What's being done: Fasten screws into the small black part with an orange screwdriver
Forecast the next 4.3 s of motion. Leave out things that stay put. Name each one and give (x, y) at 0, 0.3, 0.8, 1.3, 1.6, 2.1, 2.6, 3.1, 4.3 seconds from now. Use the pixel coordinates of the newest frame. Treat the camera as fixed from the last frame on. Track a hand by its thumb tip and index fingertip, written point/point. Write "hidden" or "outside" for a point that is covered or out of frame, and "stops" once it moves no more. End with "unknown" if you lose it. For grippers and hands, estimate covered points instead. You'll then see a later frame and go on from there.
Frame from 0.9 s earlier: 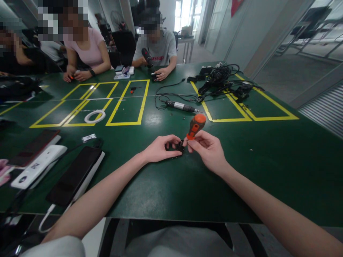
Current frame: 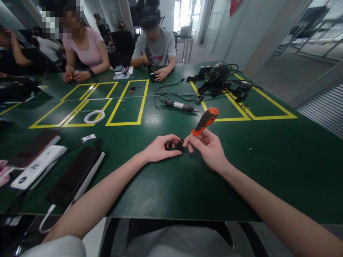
left hand: (182, 154)/(181, 145) (183, 154)/(181, 145) (182, 154)/(181, 146) (182, 154)/(181, 145) (182, 154)/(182, 145) (182, 153)/(181, 145) (182, 153)/(181, 144) (182, 151)/(181, 145) (181, 151)/(186, 136)

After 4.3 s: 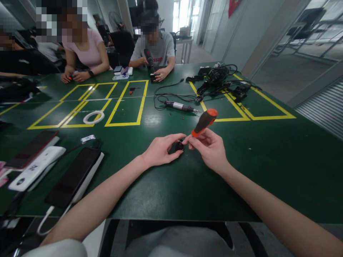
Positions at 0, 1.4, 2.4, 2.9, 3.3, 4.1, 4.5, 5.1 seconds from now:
left hand: (180, 152)/(185, 137) (181, 152)/(181, 144) (181, 152)/(182, 141) (183, 153)/(182, 144) (183, 155)/(181, 147) stops

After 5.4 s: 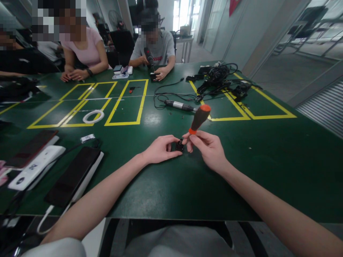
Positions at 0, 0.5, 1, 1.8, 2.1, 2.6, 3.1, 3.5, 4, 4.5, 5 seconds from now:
orange and black screwdriver: (198, 121) (199, 121) (199, 121) (203, 124) (199, 126) (199, 123) (199, 126) (201, 127) (205, 123) (198, 126) (202, 126)
right hand: (189, 136)/(186, 142) (189, 136)/(187, 139) (189, 135)/(187, 139) (189, 137)/(187, 137) (188, 137)/(187, 143) (189, 136)/(187, 140) (185, 138)/(187, 141) (185, 139)/(189, 142) (189, 136)/(192, 138) stops

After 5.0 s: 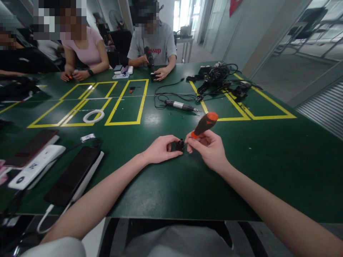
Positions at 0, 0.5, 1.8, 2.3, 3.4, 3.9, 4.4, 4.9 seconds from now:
orange and black screwdriver: (203, 126) (201, 125) (199, 119) (201, 120) (202, 122) (198, 128) (199, 124) (196, 122)

